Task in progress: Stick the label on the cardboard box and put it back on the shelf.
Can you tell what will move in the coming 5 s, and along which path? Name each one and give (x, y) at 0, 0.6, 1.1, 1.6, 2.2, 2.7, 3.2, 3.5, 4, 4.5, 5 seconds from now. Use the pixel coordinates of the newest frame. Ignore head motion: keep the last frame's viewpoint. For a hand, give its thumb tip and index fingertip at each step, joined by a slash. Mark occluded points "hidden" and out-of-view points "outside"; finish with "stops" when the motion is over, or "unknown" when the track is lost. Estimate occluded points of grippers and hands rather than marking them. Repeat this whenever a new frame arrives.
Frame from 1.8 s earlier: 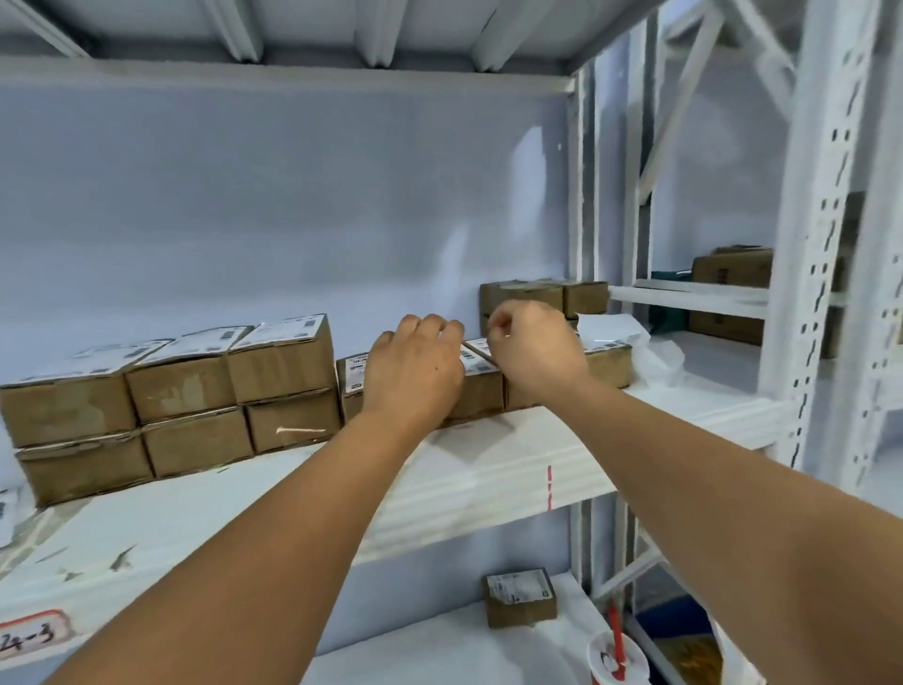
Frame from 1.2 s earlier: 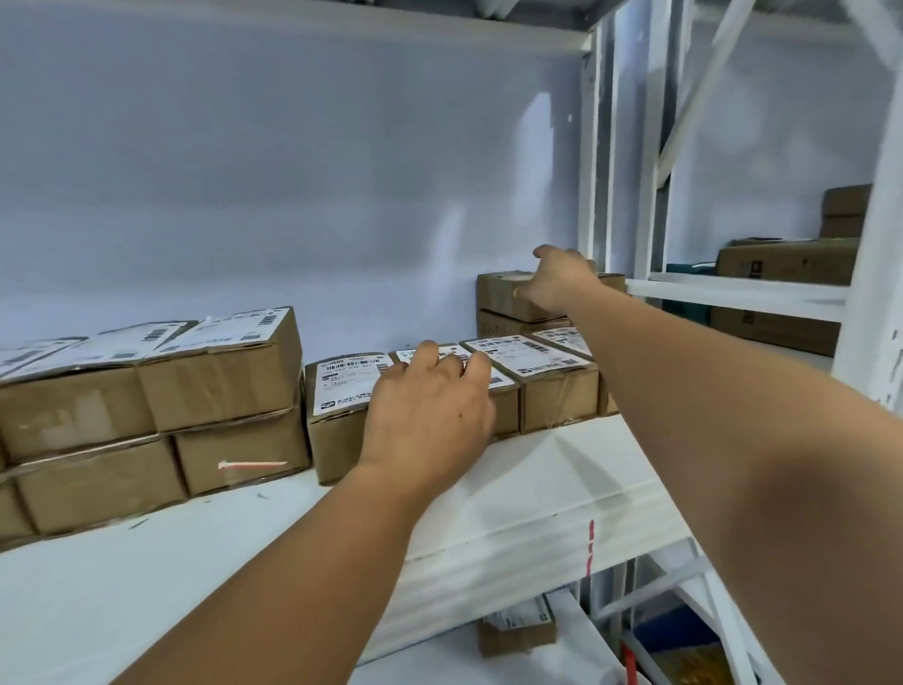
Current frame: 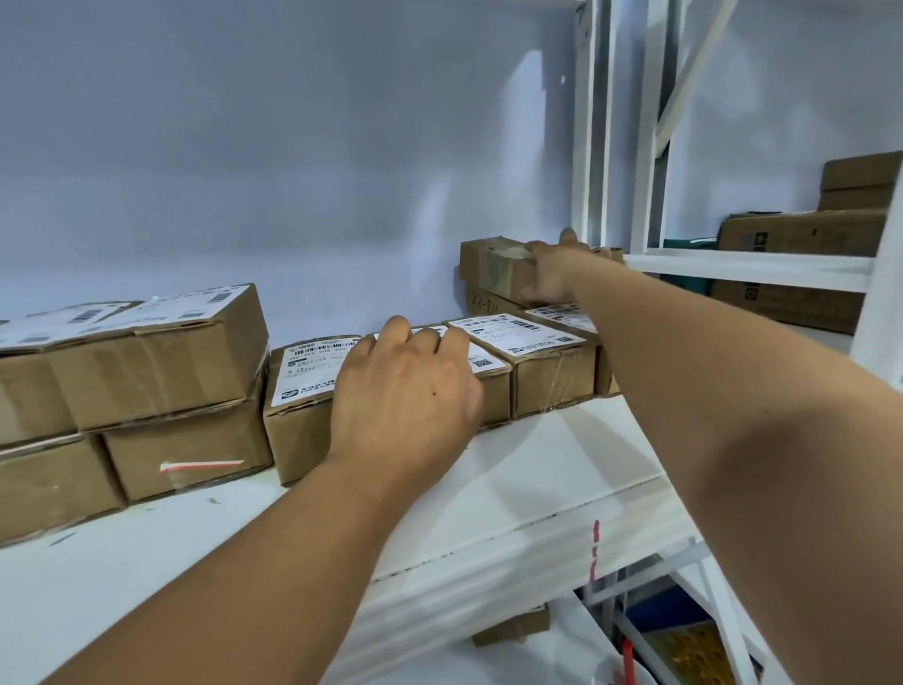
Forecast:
taped brown cardboard box: (504, 268) (493, 217) (439, 195) hidden hidden hidden hidden hidden hidden hidden hidden
left hand: (451, 358)/(444, 369) (447, 374)/(441, 379) (387, 406)/(385, 370) outside outside outside outside outside outside unknown
right hand: (527, 293)/(531, 250) (497, 250)/(519, 201) (441, 240)/(504, 174) outside/(68, 438) outside (64, 411)/(97, 494) (185, 486)/(139, 525) (158, 499)/(135, 523) (137, 504)/(107, 540) (153, 492)/(112, 533) (179, 400)/(138, 494)

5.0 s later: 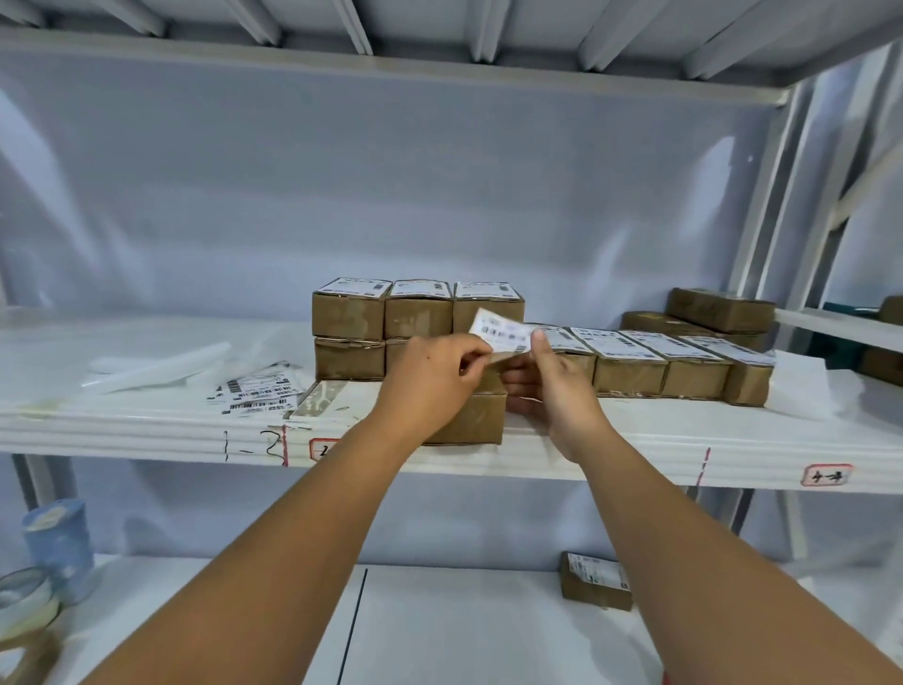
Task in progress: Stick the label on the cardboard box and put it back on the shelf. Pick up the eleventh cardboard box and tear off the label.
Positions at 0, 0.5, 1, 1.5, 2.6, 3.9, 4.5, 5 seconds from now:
white printed shipping label: (501, 335) (514, 338) (551, 318) (532, 309) (525, 309) (461, 313) (466, 319) (469, 324)
left hand: (486, 351)/(488, 342) (511, 391)/(503, 342) (488, 351)/(482, 340) (474, 295)/(479, 327) (445, 273)/(458, 275) (475, 243)/(483, 247) (474, 248)/(490, 255) (489, 254)/(479, 274)
right hand: (530, 331)/(505, 365) (520, 367)/(507, 358) (561, 339)/(553, 329) (545, 328)/(535, 318) (548, 291)/(540, 300) (493, 250)/(475, 235) (489, 251)/(476, 245) (491, 247)/(472, 258)

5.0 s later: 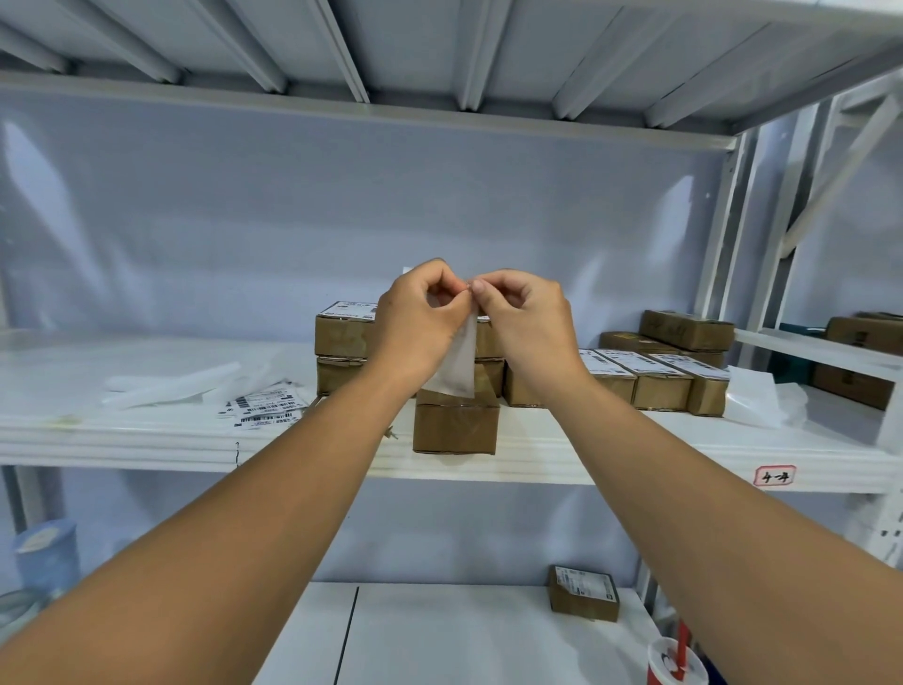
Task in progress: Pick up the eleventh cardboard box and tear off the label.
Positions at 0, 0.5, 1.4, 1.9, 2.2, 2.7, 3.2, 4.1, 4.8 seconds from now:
white printed shipping label: (457, 343) (483, 292) (451, 277) (332, 309) (289, 345) (317, 333) (349, 334) (443, 318) (455, 364)
glossy white label backing paper: hidden (444, 286) (331, 308) (238, 336) (235, 337) (190, 368) stops
left hand: (473, 284)/(465, 301) (414, 298)/(423, 293) (270, 301)/(280, 306) (260, 390)/(252, 346) (239, 389)/(238, 351) (221, 375)/(218, 340) (229, 328)/(234, 318) (405, 318)/(411, 307) (421, 354)/(432, 347)
right hand: (476, 279)/(459, 287) (525, 279)/(503, 289) (493, 259)/(480, 267) (358, 312)/(337, 300) (342, 336)/(316, 304) (353, 318)/(342, 301) (386, 304)/(370, 282) (473, 329)/(471, 325) (488, 364)/(472, 361)

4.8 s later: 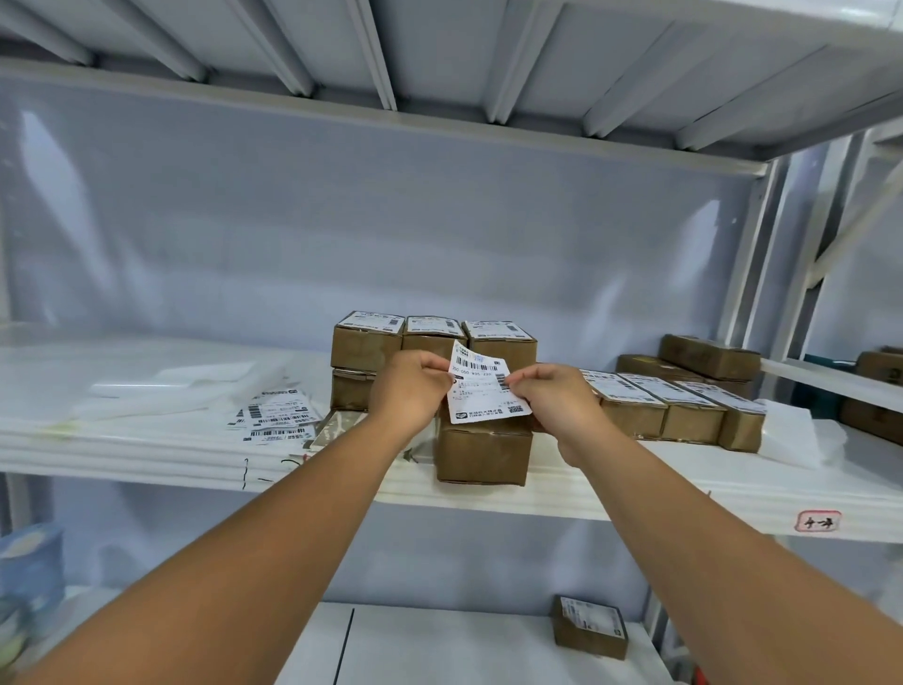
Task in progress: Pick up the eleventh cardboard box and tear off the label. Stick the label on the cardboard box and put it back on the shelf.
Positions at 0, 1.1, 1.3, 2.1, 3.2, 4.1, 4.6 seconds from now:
taped brown cardboard box: (484, 441) (484, 441) (484, 441) (484, 441) (483, 440) (491, 439) (501, 431)
white printed shipping label: (483, 386) (481, 398) (484, 401) (484, 406) (484, 411) (489, 408) (498, 405)
left hand: (446, 373)/(458, 366) (438, 385)/(448, 384) (439, 379)/(443, 368) (447, 382)/(451, 357) (452, 384)/(446, 408) (454, 389)/(475, 405) (476, 381)/(476, 377)
right hand: (518, 387)/(502, 383) (498, 392)/(493, 396) (493, 400)/(491, 394) (496, 409)/(490, 393) (508, 397)/(506, 373) (512, 426)/(492, 387) (504, 396)/(502, 378)

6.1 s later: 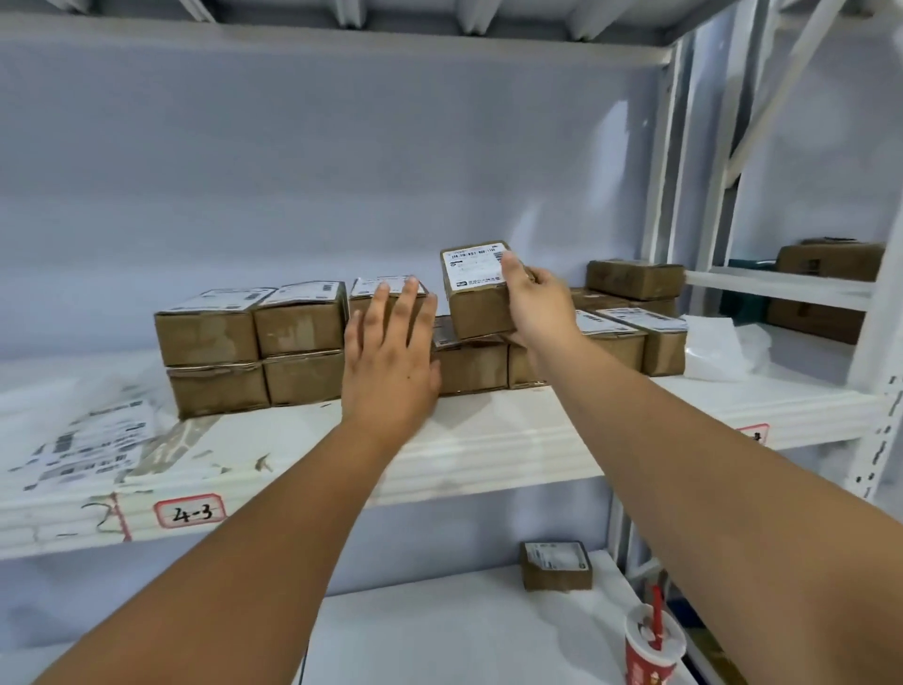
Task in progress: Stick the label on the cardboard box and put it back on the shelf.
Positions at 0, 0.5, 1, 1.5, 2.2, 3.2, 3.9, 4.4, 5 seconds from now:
taped brown cardboard box: (480, 290) (464, 308) (452, 306) stops
white printed shipping label: (476, 266) (455, 284) (447, 283) stops
cardboard box with yellow sticker: (595, 299) (595, 299) (595, 299) (595, 299) (595, 299) (595, 299) (595, 299) (595, 299) (569, 296)
left hand: (432, 359)/(422, 293) (437, 369)/(437, 301) (434, 376)/(441, 331) (450, 378)/(456, 371) (459, 383)/(459, 392) (461, 386)/(463, 394) (456, 379)/(459, 386) (532, 342)/(546, 337) (571, 307)/(564, 321)
right hand: (501, 243)/(492, 281) (480, 280)/(480, 280) (505, 317)/(517, 276) (522, 365)/(511, 331) (538, 350)/(531, 357) (590, 341)/(637, 316) (582, 336)/(575, 327) (570, 289)/(566, 285) (576, 308)/(601, 307)

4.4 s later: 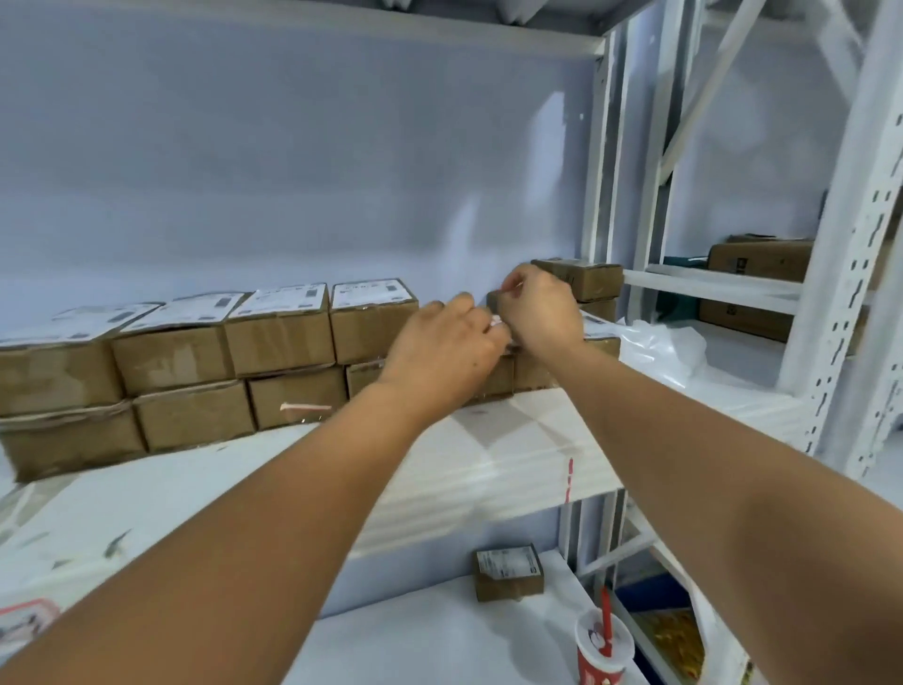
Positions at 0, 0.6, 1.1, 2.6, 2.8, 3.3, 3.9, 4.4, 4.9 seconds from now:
cardboard box with yellow sticker: (495, 301) (503, 297) (493, 297) (172, 449) (153, 520) (179, 483) (209, 463) stops
left hand: (466, 357)/(481, 351) (509, 314)/(502, 329) (509, 312)/(503, 322) (174, 415)/(147, 369) (133, 464)/(152, 444) (99, 428)/(116, 484) outside outside outside
right hand: (507, 294)/(503, 290) (517, 310)/(543, 307) (512, 310)/(531, 309) (253, 403)/(269, 361) (159, 499)/(191, 430) (148, 454)/(162, 430) (281, 396)/(279, 420) (273, 404)/(271, 428) (280, 402)/(270, 423)

